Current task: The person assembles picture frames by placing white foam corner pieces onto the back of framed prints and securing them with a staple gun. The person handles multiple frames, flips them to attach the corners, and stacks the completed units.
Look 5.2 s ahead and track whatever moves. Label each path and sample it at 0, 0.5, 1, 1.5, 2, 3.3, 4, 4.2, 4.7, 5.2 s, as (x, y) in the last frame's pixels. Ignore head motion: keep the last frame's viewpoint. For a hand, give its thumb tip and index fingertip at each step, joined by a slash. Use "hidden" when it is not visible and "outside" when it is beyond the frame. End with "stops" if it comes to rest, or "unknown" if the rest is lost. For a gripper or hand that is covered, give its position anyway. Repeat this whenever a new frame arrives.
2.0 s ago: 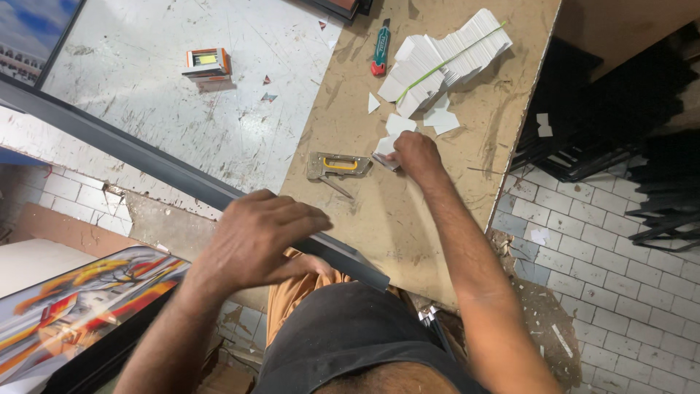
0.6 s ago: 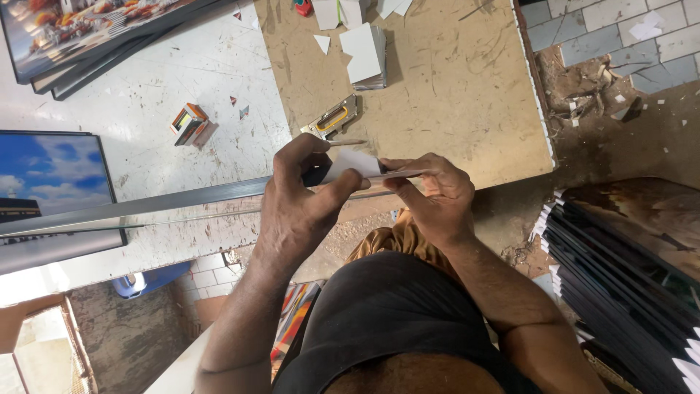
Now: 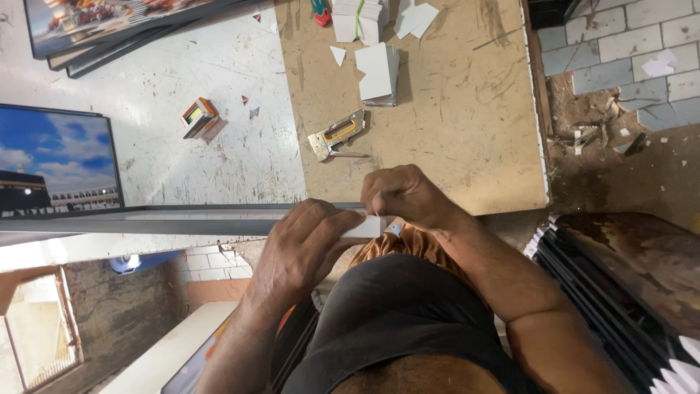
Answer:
large black-framed print: (175, 220) (172, 221) (172, 248) (193, 248) (188, 249) (193, 236) (186, 268) (175, 280) (177, 262) (170, 262)
metal and yellow staple gun: (340, 134) (338, 141) (347, 189) (383, 256) (353, 200) (358, 159) stops
white notched corner piece: (365, 227) (354, 251) (335, 282) (341, 291) (340, 291) (336, 250) (160, 332) (75, 371) (96, 320) (98, 310)
white notched corner piece: hidden hidden hidden hidden hidden (403, 67) (291, 182) (242, 207) (177, 260) (174, 253)
left hand: (358, 242)/(356, 216) (349, 263)/(348, 237) (329, 294)/(325, 270) (336, 296)/(330, 276) (336, 301)/(329, 281) (129, 239)/(110, 232) (177, 262)/(167, 247) (184, 268)/(170, 249) (201, 259)/(161, 245) (191, 268)/(165, 257)
right hand: (374, 206)/(375, 219) (327, 179)/(330, 157) (337, 197)/(342, 195) (374, 267)/(379, 241) (349, 215)/(358, 196) (430, 73)/(434, 76) (291, 196)/(311, 191) (236, 224)/(250, 220) (176, 267)/(162, 264) (172, 269)/(155, 260)

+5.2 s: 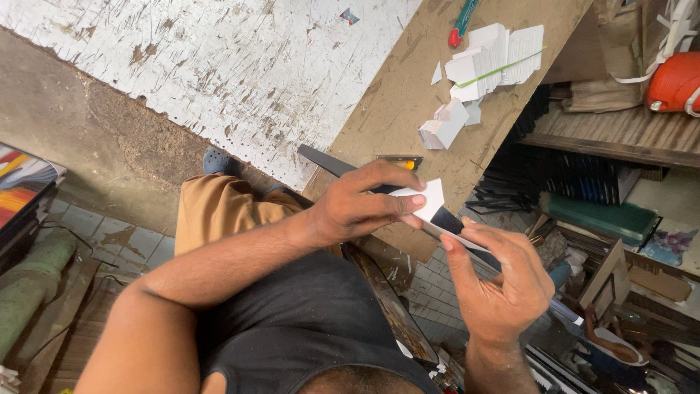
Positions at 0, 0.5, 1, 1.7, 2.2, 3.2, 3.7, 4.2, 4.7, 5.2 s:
large black-framed print: (443, 227) (439, 264) (424, 264) (409, 282) (407, 281) (456, 270) (500, 238) outside (518, 219) (456, 208)
metal and yellow staple gun: (401, 164) (401, 164) (383, 165) (383, 262) (381, 271) (407, 151) (414, 156) stops
white notched corner piece: (576, 320) hidden hidden hidden hidden hidden (637, 334) hidden hidden hidden
white notched corner piece: (424, 206) (405, 252) (362, 295) (353, 304) (353, 303) (381, 281) (417, 135) hidden hidden hidden
left hand: (414, 233)/(425, 207) (384, 257)/(411, 217) (345, 292)/(363, 278) (333, 305)/(352, 287) (335, 309)/(351, 287) (372, 276)/(378, 264) (359, 149)/(350, 133) (576, 105)/(556, 50) (510, 184)/(534, 144) (453, 207)/(469, 188)
right hand: (441, 237)/(470, 227) (403, 225)/(391, 237) (387, 182)/(397, 160) (404, 263)/(396, 274) (392, 273)/(406, 291) (415, 177)/(433, 158) (508, 243)/(524, 235) outside (420, 226)/(426, 204) (430, 213)/(425, 213)

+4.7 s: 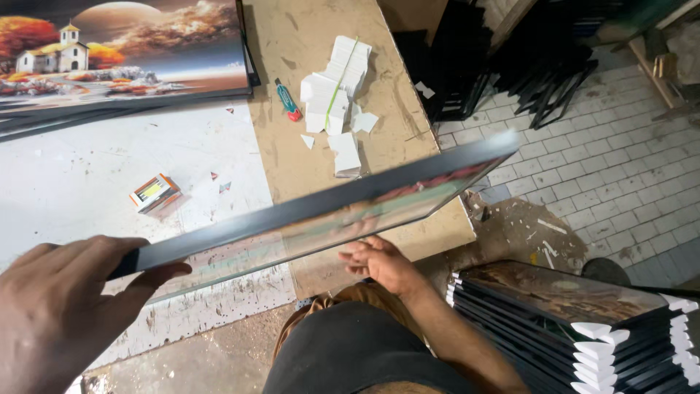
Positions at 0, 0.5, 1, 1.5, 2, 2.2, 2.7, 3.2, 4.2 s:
large black-framed print: (306, 224) (268, 266) (284, 238) (301, 219) (362, 205) (364, 204) (355, 209) (354, 222) (289, 262)
metal and yellow staple gun: (351, 190) (351, 190) (351, 190) (351, 190) (351, 190) (351, 190) (351, 190) (351, 190) (369, 245)
white notched corner piece: hidden hidden (346, 158) (435, 174) (442, 203) (440, 205) (429, 202) (434, 240) (443, 278)
left hand: (172, 278)/(136, 261) (246, 279)/(234, 262) (438, 255)/(436, 226) (440, 224)/(435, 200) (454, 218)/(445, 179) (444, 210)/(443, 176) (433, 215)/(437, 201) (447, 246)/(445, 225) (444, 292)/(434, 267)
right hand: (359, 254)/(356, 229) (403, 212)/(407, 213) (352, 165)/(352, 164) (457, 187)/(452, 183) (449, 220)/(457, 201) (433, 219)/(446, 205) (437, 221)/(441, 208) (426, 228)/(422, 241) (387, 251)/(372, 252)

